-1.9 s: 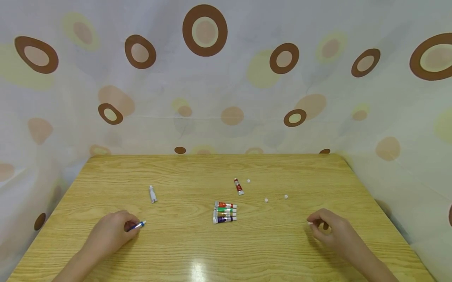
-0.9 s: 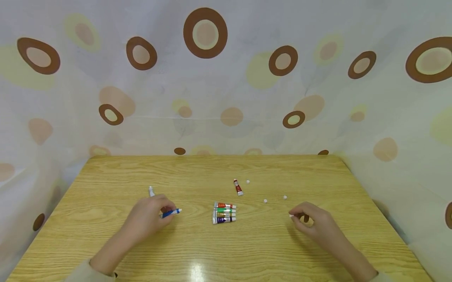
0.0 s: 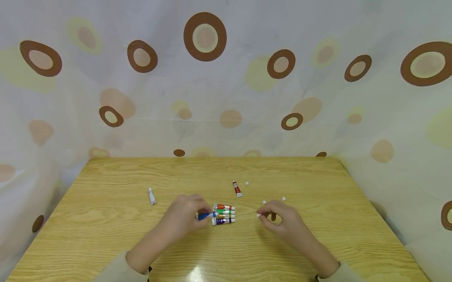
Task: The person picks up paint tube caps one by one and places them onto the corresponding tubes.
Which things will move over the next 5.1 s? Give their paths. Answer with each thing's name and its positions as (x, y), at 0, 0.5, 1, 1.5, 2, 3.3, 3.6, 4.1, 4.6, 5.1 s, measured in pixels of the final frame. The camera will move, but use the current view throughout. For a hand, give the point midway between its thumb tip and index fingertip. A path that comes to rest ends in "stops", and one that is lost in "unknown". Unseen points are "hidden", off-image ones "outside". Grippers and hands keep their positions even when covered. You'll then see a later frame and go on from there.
blue paint tube: (206, 215) (219, 217) (224, 218) (225, 219) (225, 219) (227, 220) stops
small white tube cap: (258, 215) (242, 215) (238, 217) (238, 217) (239, 219) (240, 221) stops
left hand: (217, 214) (229, 215) (234, 216) (235, 217) (236, 218) (237, 219) (238, 219) (235, 220) (238, 222) (238, 222)
right hand: (263, 214) (247, 214) (242, 215) (242, 215) (243, 218) (244, 219) stops

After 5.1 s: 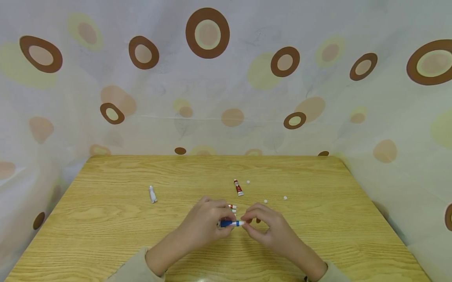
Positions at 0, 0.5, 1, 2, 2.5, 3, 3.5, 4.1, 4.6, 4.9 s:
right hand: (247, 221) (246, 222) (246, 221) (247, 222) (248, 222) (247, 221) (247, 222) (251, 220) (260, 215) (267, 210)

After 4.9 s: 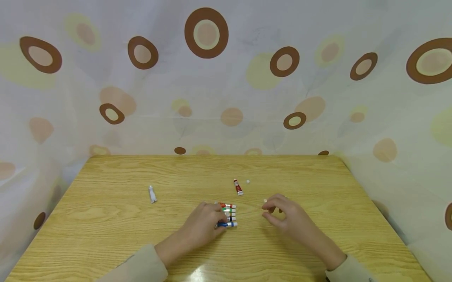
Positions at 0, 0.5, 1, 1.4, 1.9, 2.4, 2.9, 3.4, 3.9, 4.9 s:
small white tube cap: (265, 201) (265, 201) (265, 201) (265, 201) (266, 204) hidden hidden hidden hidden (259, 214)
left hand: (232, 223) (232, 224) (232, 224) (231, 224) (231, 224) (229, 225) (220, 234) (212, 249) (206, 267) outside
right hand: (267, 210) (275, 204) (272, 199) (267, 200) (267, 204) (266, 205) (266, 207) (265, 208) stops

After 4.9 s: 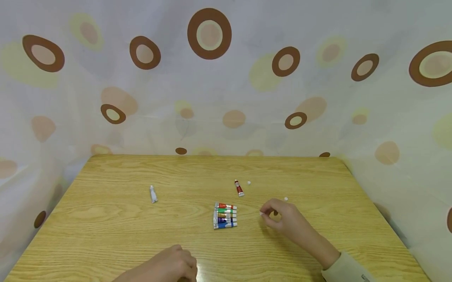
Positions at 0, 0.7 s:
left hand: outside (206, 272)

